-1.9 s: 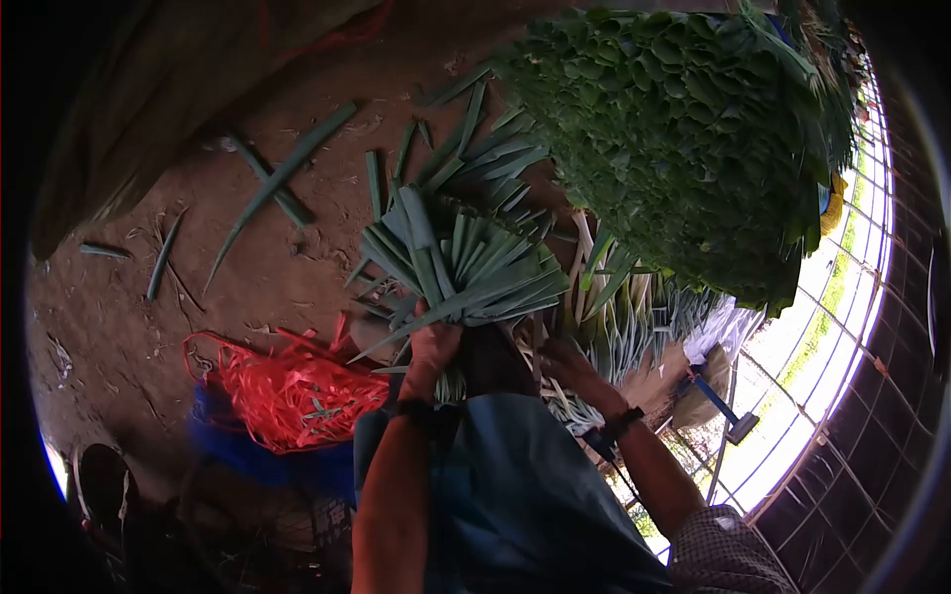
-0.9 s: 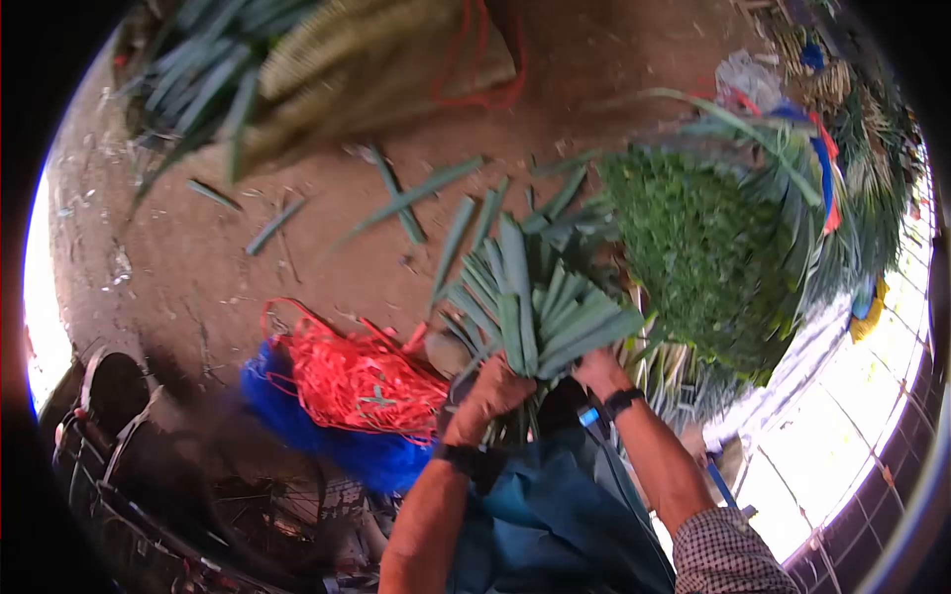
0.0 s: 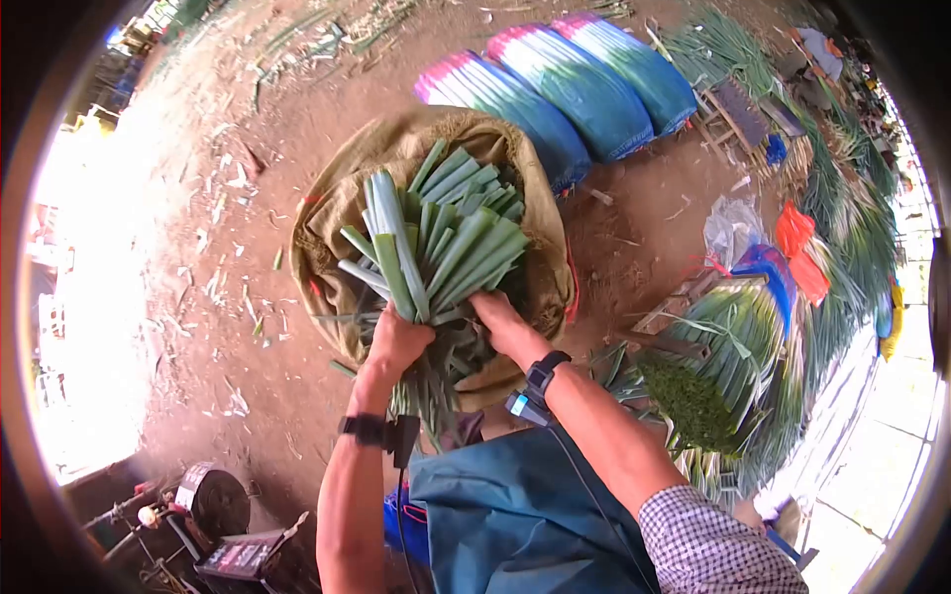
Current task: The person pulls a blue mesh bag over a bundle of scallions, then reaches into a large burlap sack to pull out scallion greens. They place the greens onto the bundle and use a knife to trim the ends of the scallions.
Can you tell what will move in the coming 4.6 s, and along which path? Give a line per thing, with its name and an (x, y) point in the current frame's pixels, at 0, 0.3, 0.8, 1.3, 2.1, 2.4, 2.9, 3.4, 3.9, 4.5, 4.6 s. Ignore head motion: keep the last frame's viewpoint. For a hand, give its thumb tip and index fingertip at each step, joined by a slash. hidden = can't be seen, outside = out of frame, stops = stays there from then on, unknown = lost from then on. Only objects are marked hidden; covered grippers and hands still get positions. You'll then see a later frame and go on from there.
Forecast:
large bunch of cut scallion greens: (428, 260) (428, 276) (424, 281) (428, 257) (361, 292) (402, 317) stops
large burlap sack: (431, 238) (431, 238) (471, 238) (458, 230) (450, 262) stops
left hand: (429, 329)/(422, 303) (416, 318)/(403, 300) (420, 326)/(390, 289) (485, 277)/(489, 267) (392, 227)/(389, 204) (389, 281)/(375, 251) (534, 589)/(535, 574) outside outside (584, 465)/(577, 464) (622, 456)/(615, 457)
right hand: (464, 301)/(460, 301) (502, 296)/(509, 314) (598, 187)/(604, 183) (533, 255)/(538, 237) (492, 340)/(495, 326) (524, 437)/(543, 414) (631, 591)/(634, 580) outside outside (651, 541)/(649, 541) (646, 536)/(645, 535)

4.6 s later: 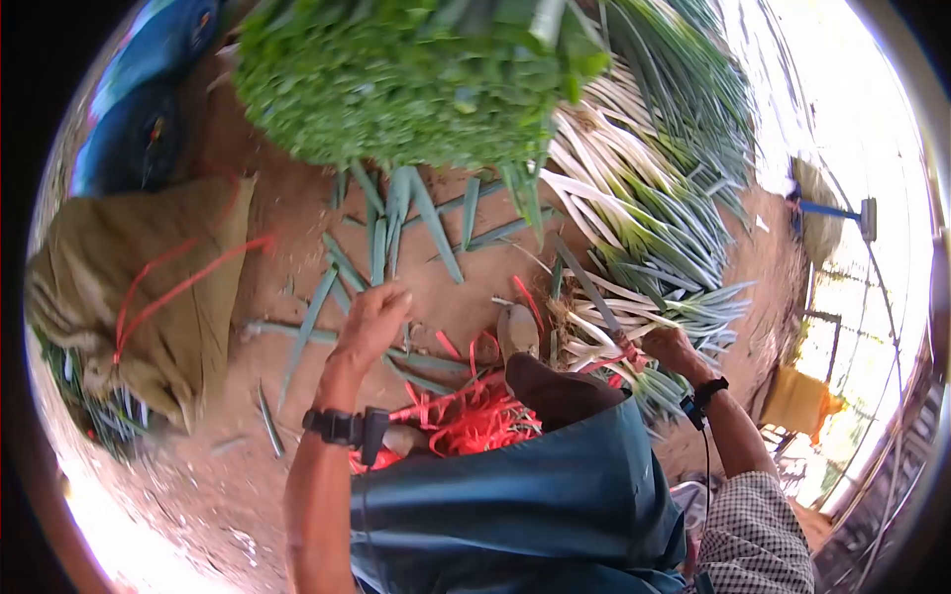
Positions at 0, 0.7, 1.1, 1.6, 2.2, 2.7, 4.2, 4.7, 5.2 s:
long knife: (594, 296) (583, 292) (592, 293) (681, 303) (533, 197) (484, 168) (535, 256) (459, 167) (566, 221)
small handful of scallion leaf tips: hidden (551, 199) (513, 194) (535, 186) (527, 186) (452, 199) (354, 204) (385, 194) (338, 207)
left hand: (409, 294)/(410, 304) (541, 168)/(567, 169) (484, 186)/(513, 200) (545, 203)/(542, 199) (528, 182)/(532, 193) (466, 218)/(462, 232) (364, 211)/(365, 203) (393, 180)/(408, 179) (352, 209)/(358, 202)
right hand: (644, 347)/(644, 344) (618, 346)/(624, 336) (621, 353)/(625, 347) (646, 366)/(647, 372) (633, 256)/(631, 247) (600, 205)/(599, 201) (585, 303)/(590, 305) (528, 211)/(537, 208) (586, 265)/(592, 263)

